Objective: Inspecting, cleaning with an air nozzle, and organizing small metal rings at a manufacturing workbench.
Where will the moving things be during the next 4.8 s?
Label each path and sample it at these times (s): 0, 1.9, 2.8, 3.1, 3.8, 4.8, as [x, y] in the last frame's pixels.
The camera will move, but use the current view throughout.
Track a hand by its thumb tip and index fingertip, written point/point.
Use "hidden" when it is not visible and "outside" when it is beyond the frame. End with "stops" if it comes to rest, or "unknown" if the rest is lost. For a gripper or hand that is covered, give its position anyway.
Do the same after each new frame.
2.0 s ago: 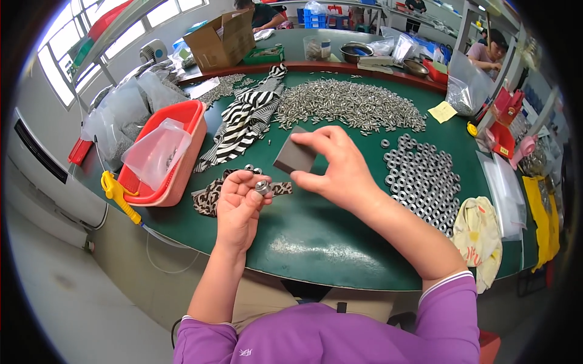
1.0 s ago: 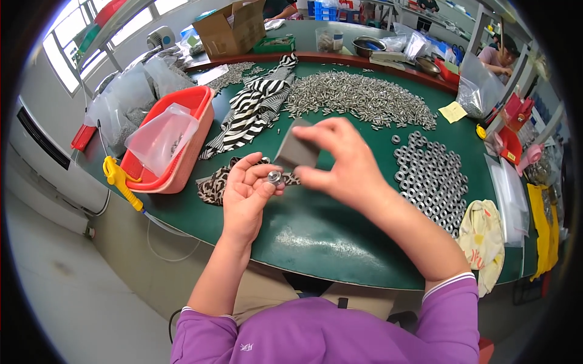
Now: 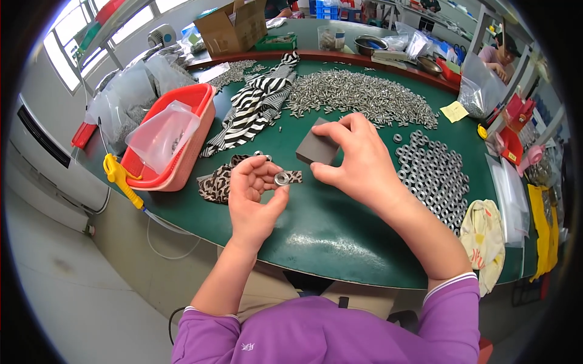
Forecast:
small metal ring: [281, 178] [125, 323] [102, 276] [104, 280] [108, 269] [104, 267]
gray sanding block: [318, 144] [317, 163] stops
yellow air blow gun: [119, 177] [119, 177] [144, 277] [151, 288] [151, 281] [147, 275]
left hand: [287, 186]/[263, 156] [118, 330]/[120, 307] [99, 282]/[98, 272] [101, 285]/[99, 275] [104, 274]/[103, 264] [107, 268]/[87, 267]
right hand: [315, 172]/[318, 139] [196, 221]/[164, 195] [149, 290]/[151, 273] [156, 302]/[160, 287] [159, 293]/[164, 280] [151, 291]/[160, 276]

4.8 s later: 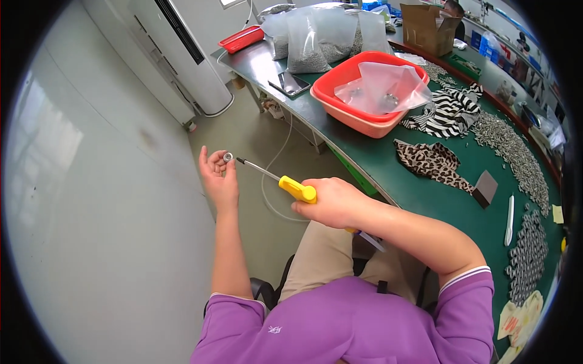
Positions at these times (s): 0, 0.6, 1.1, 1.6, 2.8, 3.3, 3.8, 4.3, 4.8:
small metal ring: [228, 157] [231, 157] [225, 159] [221, 157] [244, 167] [289, 168] [317, 167] [380, 148] [429, 151]
yellow air blow gun: [302, 191] [302, 191] [300, 194] [301, 194] [346, 117] [328, 93] stops
white utility knife: [510, 220] [510, 220] [510, 220] [510, 220] [510, 220] [510, 220] [510, 220] [510, 220] [515, 168]
left hand: [232, 160]/[206, 147] [234, 159]/[208, 146] [232, 162]/[206, 145] [218, 160]/[216, 150] [241, 170]/[241, 160] [277, 165]/[290, 163] [306, 169]/[317, 154] [370, 143]/[385, 135] [424, 147]/[431, 139]
right hand: [296, 209]/[307, 200] [299, 209]/[309, 199] [298, 211]/[307, 202] [296, 212]/[306, 202] [321, 123]/[325, 123] [311, 91]/[332, 92] [430, 156]/[428, 113] [521, 219]/[525, 210] [517, 184]/[516, 161]

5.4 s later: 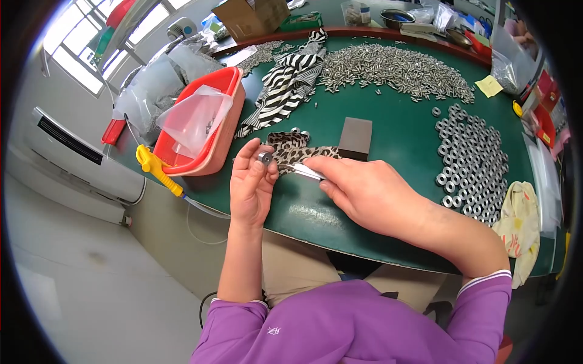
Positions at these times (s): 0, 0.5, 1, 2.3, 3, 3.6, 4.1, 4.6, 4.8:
small metal ring: [264, 158] [271, 164] [275, 165] [273, 164] [275, 164] [280, 165] [274, 161] [268, 160] [275, 162]
white utility knife: [310, 172] [296, 171] [295, 169] [295, 169] [299, 170] [302, 172] [303, 175] [298, 168] [298, 168]
left hand: [258, 162]/[256, 141] [269, 168]/[260, 139] [274, 169]/[260, 138] [272, 166]/[256, 135] [274, 165]/[258, 135] [279, 168]/[262, 137] [272, 165]/[256, 135] [264, 163]/[266, 147] [271, 166]/[273, 150]
right hand: [326, 184]/[317, 163] [328, 189]/[309, 167] [336, 193]/[313, 167] [328, 189]/[311, 167] unknown

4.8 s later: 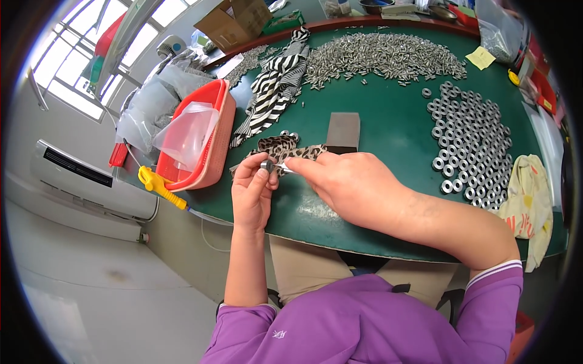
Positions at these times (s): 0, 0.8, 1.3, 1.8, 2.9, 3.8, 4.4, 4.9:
white utility knife: [287, 169] [298, 176] [289, 172] [298, 171] stops
right hand: [317, 182]/[296, 162] [312, 180]/[291, 158] [314, 188]/[293, 167] [326, 191]/[293, 168] [325, 183]/[296, 170] [324, 182]/[296, 171] [324, 186]/[296, 174] [324, 188]/[295, 171]

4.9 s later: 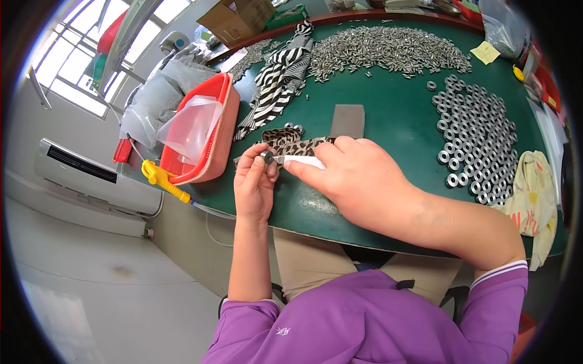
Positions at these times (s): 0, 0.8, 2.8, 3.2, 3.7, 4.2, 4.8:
small metal ring: [266, 157] [273, 159] [267, 158] [266, 155] [257, 144] [259, 145] [262, 145]
white utility knife: [304, 161] [311, 162] [299, 164] [310, 143] [314, 156] [317, 168] [327, 155]
leopard-print cloth: [285, 142] [285, 142] [285, 142] [285, 142] [285, 142] [290, 150] [294, 154]
left hand: [260, 157]/[264, 145] [270, 161]/[266, 143] [268, 161]/[241, 132] [256, 154]/[257, 137] [257, 146]/[256, 135] [266, 146]/[265, 141] [267, 148]/[252, 130]
right hand: [329, 180]/[299, 163] [334, 179]/[299, 153] [318, 170]/[297, 162] [325, 152]/[309, 131] [337, 167]/[309, 142] [343, 180]/[321, 159] [342, 159]/[336, 147]

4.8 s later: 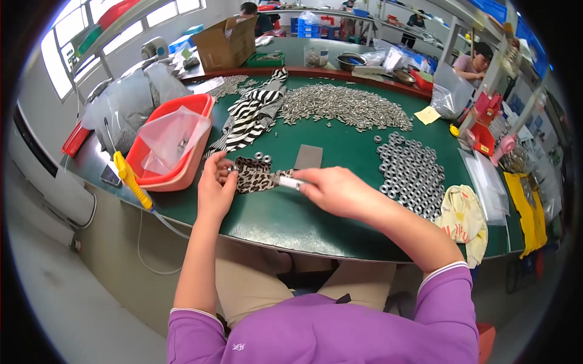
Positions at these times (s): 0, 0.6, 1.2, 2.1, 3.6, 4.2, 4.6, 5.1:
small metal ring: [230, 169] [257, 168] [248, 171] [253, 174] [249, 176] [246, 177] [248, 174] [251, 174]
white utility knife: [292, 183] [286, 169] [276, 171] [280, 173] [283, 181] [282, 184] [274, 176] [279, 178]
left hand: [235, 173]/[224, 154] [257, 175]/[246, 147] [244, 174]/[247, 161] [250, 174]/[250, 159] [248, 172]/[239, 148] [243, 169]/[239, 150] [245, 171]/[238, 147] [252, 172]/[237, 145]
right hand: [306, 186]/[299, 178] [307, 178]/[297, 164] [306, 187]/[295, 175] [304, 194]/[289, 173] [302, 200]/[282, 182] [301, 201]/[280, 185] [304, 197]/[284, 177] [294, 192]/[283, 173]

